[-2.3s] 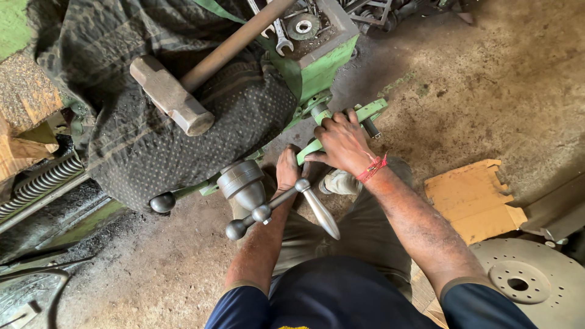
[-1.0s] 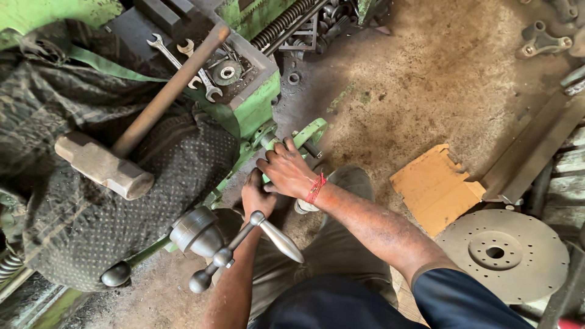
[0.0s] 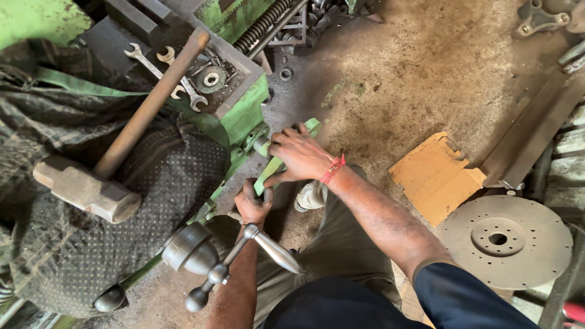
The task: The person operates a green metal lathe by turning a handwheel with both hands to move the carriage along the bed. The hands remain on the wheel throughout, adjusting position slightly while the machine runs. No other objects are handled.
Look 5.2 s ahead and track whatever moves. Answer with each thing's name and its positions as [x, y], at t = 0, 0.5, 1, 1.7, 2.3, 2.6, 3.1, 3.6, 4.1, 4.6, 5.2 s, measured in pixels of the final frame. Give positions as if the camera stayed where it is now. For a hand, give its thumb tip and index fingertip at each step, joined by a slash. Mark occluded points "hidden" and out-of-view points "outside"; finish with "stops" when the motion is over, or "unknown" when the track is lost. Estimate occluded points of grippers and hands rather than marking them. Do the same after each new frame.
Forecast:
right hand: [270, 192]/[275, 154] [273, 191]/[277, 154] [275, 190]/[279, 154] [274, 192]/[278, 155] [273, 192]/[278, 157] [272, 192]/[276, 157] [270, 193]/[274, 158] [269, 193]/[274, 158] [268, 195]/[274, 161] [265, 194]/[271, 161] [262, 199]/[267, 167]

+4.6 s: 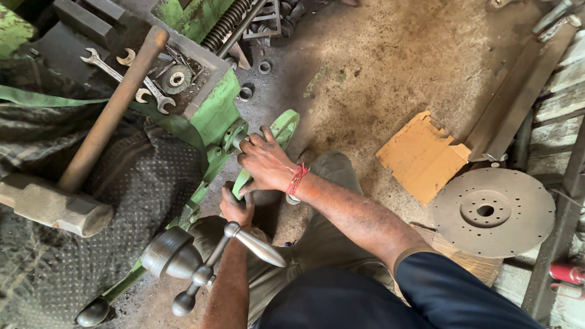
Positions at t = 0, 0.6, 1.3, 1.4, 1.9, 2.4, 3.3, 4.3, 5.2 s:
green lathe handwheel: [265, 153] [263, 157] [260, 161] [259, 162] [258, 160] [256, 165] [257, 171] [256, 168] [248, 173]
left hand: [247, 187]/[236, 183] [242, 192]/[233, 189] [241, 203]/[230, 186] [243, 200]/[232, 187] [246, 200]/[231, 188] [243, 194]/[231, 193] [241, 202]/[233, 196] [243, 202]/[232, 196] [236, 207]/[226, 200]
right hand: [244, 196]/[248, 162] [242, 201]/[244, 168] [237, 207]/[237, 175] [237, 208]/[236, 177] [234, 206]/[227, 174] [237, 205]/[243, 157] [243, 207]/[241, 166] [241, 208]/[241, 167] [234, 209]/[242, 165]

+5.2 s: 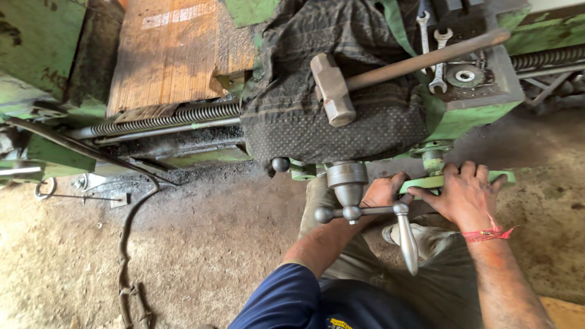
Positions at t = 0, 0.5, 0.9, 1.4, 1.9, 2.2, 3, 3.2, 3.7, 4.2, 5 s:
green lathe handwheel: [452, 181] [452, 181] [451, 182] [449, 183] [447, 184] [444, 187] [452, 185] [449, 184] [435, 187] stops
left hand: [410, 195]/[406, 183] [409, 193]/[402, 183] [408, 197]/[400, 184] [406, 198]/[401, 182] [403, 197]/[396, 183] [397, 198]/[392, 184] [406, 199]/[398, 181] [403, 197]/[396, 178] [386, 203]/[383, 180] [386, 203]/[385, 182] [388, 201]/[385, 186]
right hand: [411, 195]/[451, 171] [409, 196]/[448, 173] [406, 196]/[448, 176] [404, 196]/[445, 174] [399, 196]/[441, 175] [397, 198]/[438, 177] [402, 197]/[440, 177] [400, 197]/[438, 176] [391, 200]/[427, 179] stops

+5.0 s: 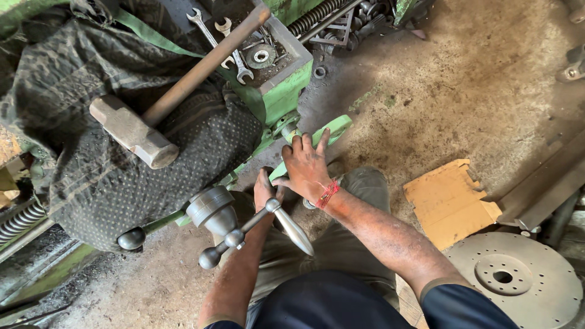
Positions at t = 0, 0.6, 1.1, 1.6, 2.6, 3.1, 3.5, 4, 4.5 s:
right hand: [276, 185]/[292, 151] [277, 185]/[284, 143] [295, 166]/[304, 133] [292, 169]/[306, 138] [291, 172]/[304, 140] [290, 172]/[303, 141] stops

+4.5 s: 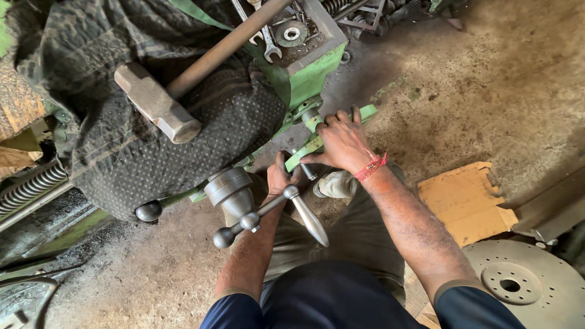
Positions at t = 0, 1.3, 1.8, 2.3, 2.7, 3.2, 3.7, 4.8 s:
green lathe handwheel: [329, 138] [341, 135] [341, 132] [334, 133] stops
left hand: [299, 165]/[287, 156] [321, 170]/[309, 141] [313, 161]/[306, 142] [315, 160]/[280, 141] [318, 163]/[310, 151] [316, 163]/[299, 149] [316, 163]/[310, 156] [313, 165]/[310, 158]
right hand: [305, 165]/[323, 134] [312, 169]/[319, 135] [309, 166]/[320, 138] [325, 152]/[340, 125] [325, 152]/[344, 130] [323, 153]/[339, 128] [321, 153]/[338, 127] [319, 157]/[335, 130]

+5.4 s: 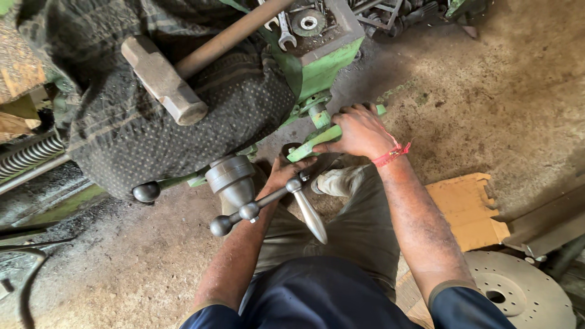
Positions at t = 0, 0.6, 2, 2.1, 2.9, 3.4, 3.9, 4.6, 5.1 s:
left hand: [314, 162]/[314, 157] [309, 160]/[311, 154] [311, 159]/[309, 151] [311, 159]/[310, 151] [298, 146]/[315, 144] [312, 157]/[303, 144] [310, 158]/[308, 141] [309, 159]/[302, 145] [304, 163]/[300, 151]
right hand: [318, 155]/[337, 129] [314, 156]/[333, 130] [312, 154]/[329, 127] [312, 154]/[328, 127] [310, 156]/[325, 127] [306, 156]/[322, 126] [303, 156]/[321, 127] [303, 158]/[319, 129] [300, 160]/[316, 129]

